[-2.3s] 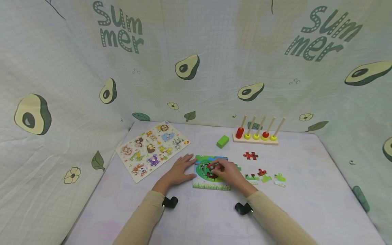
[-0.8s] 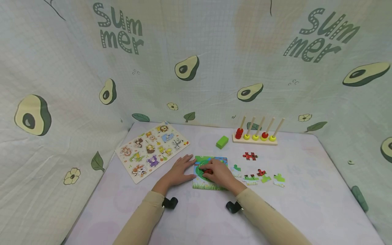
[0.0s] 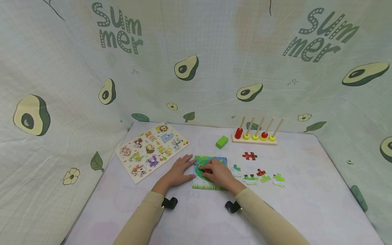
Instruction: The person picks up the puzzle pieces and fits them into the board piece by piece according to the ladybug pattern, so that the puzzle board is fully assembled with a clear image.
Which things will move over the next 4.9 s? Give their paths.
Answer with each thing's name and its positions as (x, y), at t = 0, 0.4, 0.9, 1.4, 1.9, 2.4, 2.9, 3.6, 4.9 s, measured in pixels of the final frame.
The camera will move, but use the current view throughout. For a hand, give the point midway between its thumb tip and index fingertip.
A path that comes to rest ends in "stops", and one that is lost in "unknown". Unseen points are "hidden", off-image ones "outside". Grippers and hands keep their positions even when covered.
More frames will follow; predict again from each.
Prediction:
right hand: (201, 174) (202, 171) (206, 171) (220, 170) (239, 166) (254, 159) (254, 157) (257, 156) (252, 161)

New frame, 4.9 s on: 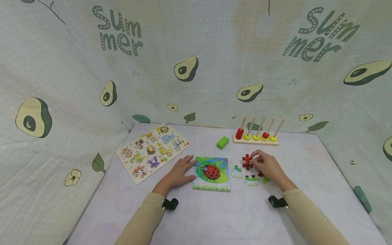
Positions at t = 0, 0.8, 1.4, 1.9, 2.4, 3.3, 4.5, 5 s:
red spotted puzzle piece: (247, 162) (225, 169) (212, 169) stops
right hand: (253, 161) (230, 168) (217, 170) (215, 171) (212, 173) (212, 175) (217, 173) (231, 172)

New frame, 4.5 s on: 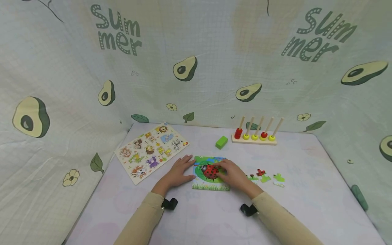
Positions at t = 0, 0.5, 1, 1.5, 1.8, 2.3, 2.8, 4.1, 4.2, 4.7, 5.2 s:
red and green puzzle piece: (263, 176) (263, 176) (263, 175) (263, 175) (263, 175) (262, 174) (260, 174) (242, 171) (239, 171) (229, 173) (222, 172)
right hand: (216, 172) (230, 171) (252, 173) (265, 177) (267, 178) (265, 177) (265, 174) (247, 170) (245, 171) (234, 172) (226, 173)

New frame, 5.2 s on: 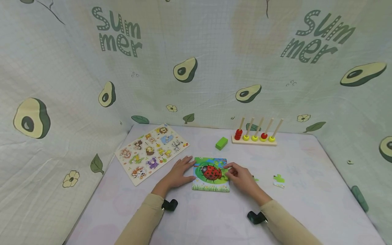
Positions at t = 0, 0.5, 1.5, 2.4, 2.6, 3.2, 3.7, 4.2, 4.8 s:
right hand: (226, 173) (224, 173) (221, 177) (222, 176) (222, 175) (234, 175) (240, 175) stops

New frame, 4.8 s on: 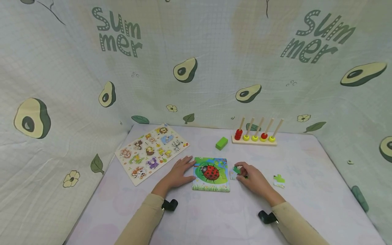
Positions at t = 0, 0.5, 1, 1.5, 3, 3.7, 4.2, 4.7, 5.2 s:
green and white corner puzzle piece: (235, 173) (234, 174) (228, 175) (218, 176) (201, 181) (198, 183) stops
right hand: (239, 173) (237, 173) (231, 173) (222, 175) (204, 181) (201, 183) (201, 183) (204, 180) (217, 178)

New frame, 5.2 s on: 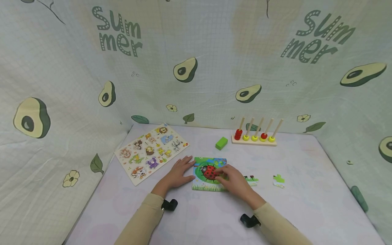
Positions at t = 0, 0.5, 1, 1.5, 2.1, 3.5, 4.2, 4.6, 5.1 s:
ladybug legs puzzle piece: (252, 180) (251, 179) (250, 179) (250, 179) (251, 180) (241, 179) (224, 179) (214, 182) (210, 182)
right hand: (217, 178) (235, 178) (251, 181) (253, 182) (255, 182) (246, 179) (228, 179) (218, 181) (213, 182)

